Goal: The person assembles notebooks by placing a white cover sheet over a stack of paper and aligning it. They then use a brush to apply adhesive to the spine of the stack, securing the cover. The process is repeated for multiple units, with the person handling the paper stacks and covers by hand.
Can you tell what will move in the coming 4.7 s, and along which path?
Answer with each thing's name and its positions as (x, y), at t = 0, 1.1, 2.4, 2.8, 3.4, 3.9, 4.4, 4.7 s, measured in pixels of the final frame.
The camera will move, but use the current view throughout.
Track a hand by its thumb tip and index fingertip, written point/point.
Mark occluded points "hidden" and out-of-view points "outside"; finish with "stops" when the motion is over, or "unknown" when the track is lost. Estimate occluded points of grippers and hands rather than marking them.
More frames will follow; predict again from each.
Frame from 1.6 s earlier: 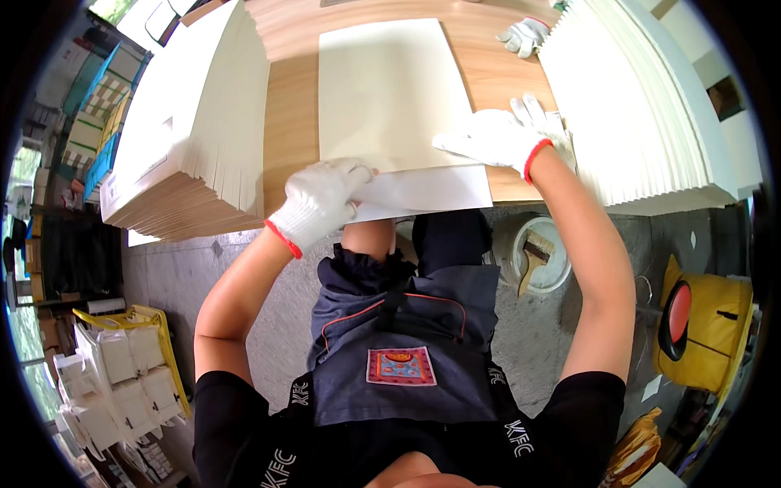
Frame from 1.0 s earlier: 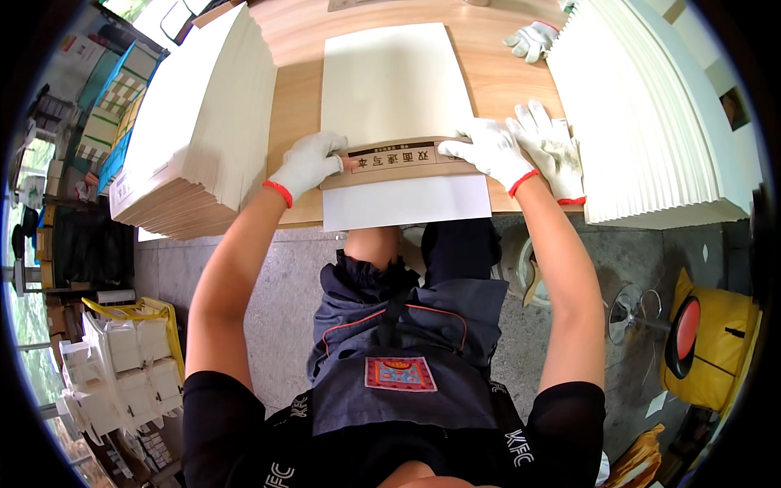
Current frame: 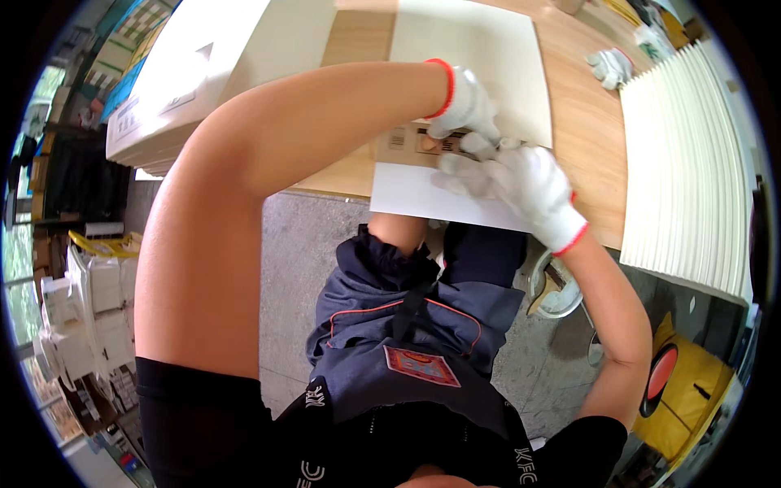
cream paper pad: (473, 67) (473, 67) (467, 56) (473, 51) (166, 15) (202, 27) outside outside
brown printed cover strip: (445, 146) (458, 151) (459, 114) (471, 131) (171, 76) (204, 83) (140, 105) (140, 105)
white work glove with red cuff: (478, 173) (532, 182) (607, 190) stops
left hand: (433, 131)/(492, 148) (411, 133)/(480, 153) (382, 99)/(395, 102) (388, 107)/(385, 93) (104, 111)/(114, 106) (139, 106)/(145, 102) (123, 122)/(74, 122) (573, 171)/(670, 162)
right hand: (487, 175)/(476, 158) (521, 185)/(518, 160) (543, 98)/(540, 107) (547, 107)/(537, 89) outside (271, 3)/(316, 7) (382, 145)/(402, 120) (501, 252)/(502, 235)

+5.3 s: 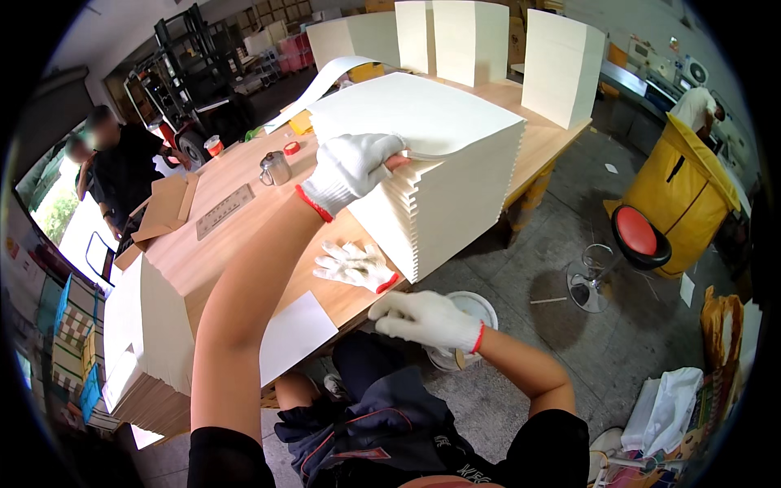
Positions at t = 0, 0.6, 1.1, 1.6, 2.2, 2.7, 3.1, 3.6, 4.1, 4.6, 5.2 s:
cream paper pad: (417, 112) (422, 117) (418, 116) (424, 117) (414, 117) (322, 224) (263, 291) (261, 292) stops
left hand: (395, 163)/(401, 150) (421, 182)/(405, 152) (409, 172)/(404, 152) (363, 149)/(367, 143) (372, 140)/(380, 150) (234, 269)/(240, 254) (232, 345)/(237, 339) (267, 379)/(239, 361) (269, 381)/(238, 360) (267, 382)/(235, 357) (271, 381)/(242, 361)
right hand: (382, 326)/(382, 315) (439, 205)/(438, 190) (449, 208)/(450, 188) (431, 202)/(422, 161) (531, 156)/(523, 121) (404, 211)/(385, 224) (308, 278)/(325, 277) (332, 319)/(333, 287) stops

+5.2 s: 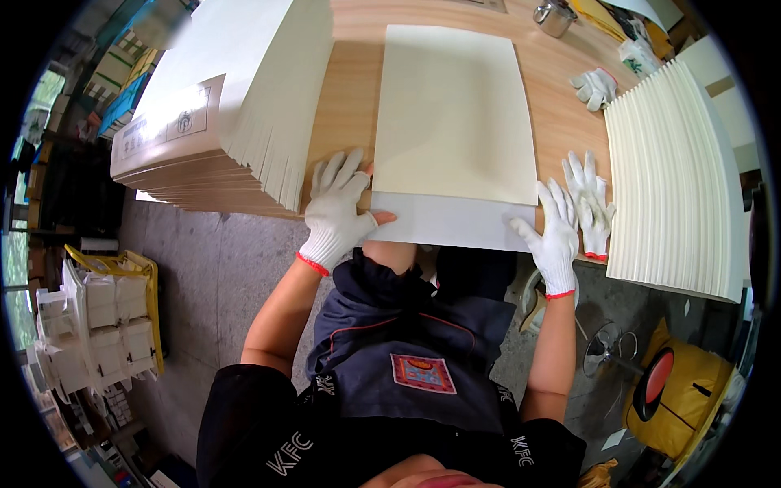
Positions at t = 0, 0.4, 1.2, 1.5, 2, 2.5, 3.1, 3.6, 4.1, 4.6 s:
brown printed cover strip: (451, 221) (451, 221) (451, 221) (451, 221) (465, 219) (457, 179) (456, 179) (446, 178) (461, 178) (455, 178)
white work glove with red cuff: (588, 204) (588, 204) (588, 204) (588, 204) (588, 204) (588, 204) (588, 204) (534, 185) (373, 196) (565, 197)
left hand: (387, 219)/(367, 170) (384, 219)/(365, 170) (385, 218)/(363, 170) (384, 215)/(366, 174) (402, 230)/(412, 191) (404, 172)/(391, 160) (401, 172)/(471, 159) (410, 165)/(477, 178) (423, 154)/(488, 182) (426, 165)/(480, 181)
right hand: (514, 220)/(543, 185) (512, 222)/(541, 187) (512, 219)/(540, 185) (513, 219)/(541, 186) (516, 213)/(543, 182) (496, 164)/(522, 180) (493, 165)/(509, 167) (541, 199)/(539, 180) (368, 187)/(375, 176) (564, 202)/(566, 196)

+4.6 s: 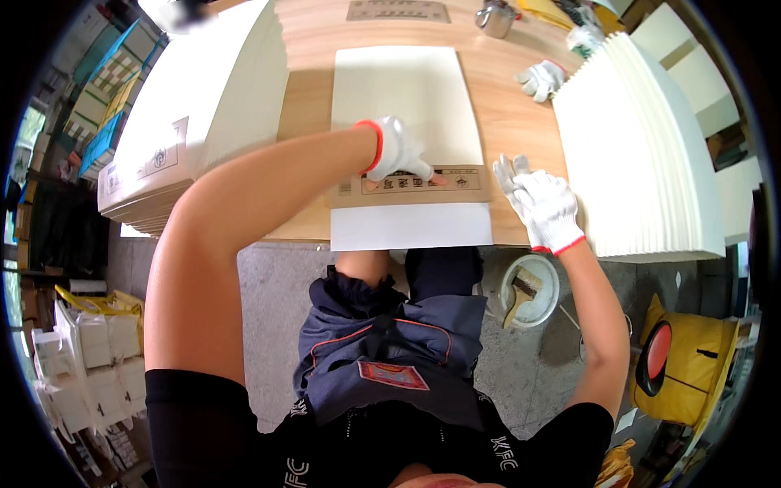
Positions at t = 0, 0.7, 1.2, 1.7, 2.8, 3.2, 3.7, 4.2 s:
cream paper pad: (403, 112) (408, 110) (410, 100) (394, 68) (193, 76) (185, 71) stops
brown printed cover strip: (409, 185) (408, 182) (428, 157) (387, 176) (174, 145) (131, 166) stops
white work glove with red cuff: (520, 189) (545, 194) stops
left hand: (382, 177)/(435, 186) (339, 199)/(352, 194) (354, 157)/(360, 156) (291, 180)/(276, 133) (121, 165)/(120, 154) (268, 138)/(256, 76) (666, 245)/(700, 249) (668, 202)/(682, 197)
right hand: (521, 194)/(522, 188) (495, 198)/(467, 184) (487, 119)/(481, 124) (507, 110)/(495, 91) (251, 78)/(269, 73) (345, 199)/(363, 199) (473, 277)/(474, 275) (500, 290)/(497, 291)

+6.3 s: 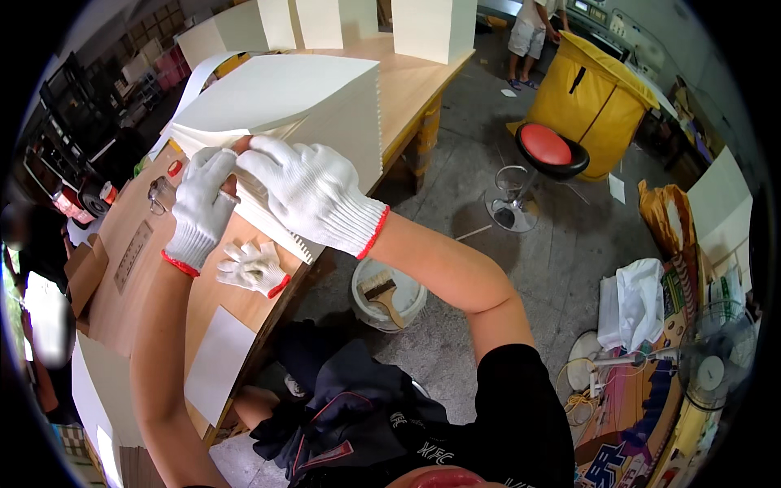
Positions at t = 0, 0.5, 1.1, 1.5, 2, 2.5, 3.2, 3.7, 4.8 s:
cream paper pad: (275, 93) (276, 88) (265, 90) (194, 214) (184, 328) (183, 332) (178, 335) (175, 336) (163, 333)
left hand: (232, 190)/(245, 156) (223, 108)/(239, 122) (233, 129)/(236, 124) (144, 295)/(137, 272) (194, 389)/(178, 383) (229, 410)/(195, 400) (229, 408)/(201, 404) (227, 408)/(201, 405) (212, 391)/(206, 387)
right hand: (273, 194)/(253, 166) (294, 176)/(271, 144) (419, 91)/(418, 81) (266, 204)/(270, 226) (227, 308)/(244, 301) (250, 333)/(237, 297) (247, 332)/(238, 299) (247, 332)/(237, 299) (208, 334)/(228, 317)

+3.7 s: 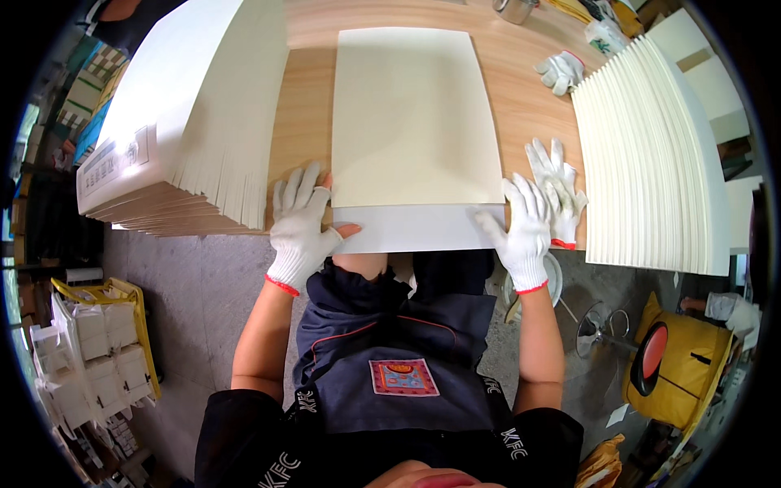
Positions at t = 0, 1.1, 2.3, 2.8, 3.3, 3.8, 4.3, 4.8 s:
brown printed cover strip: (417, 228) (419, 196) (402, 182) (427, 184) (420, 181) (419, 177) (419, 165) (424, 162)
white work glove with red cuff: (558, 189) (558, 189) (497, 184) (333, 216) (531, 191) (567, 197) stops
left hand: (354, 230)/(327, 192) (366, 202)/(363, 190) (371, 173)/(437, 180) (397, 169)/(449, 182) (402, 170)/(449, 183) (340, 211)/(359, 202) (344, 155)/(355, 155) (336, 165)/(312, 122)
right hand: (480, 214)/(509, 183) (469, 179)/(484, 180) (508, 196)/(502, 185) (318, 208)/(320, 181) (535, 198)/(534, 186) (500, 197)/(481, 177) (505, 145)/(496, 131) (505, 132)/(494, 117)

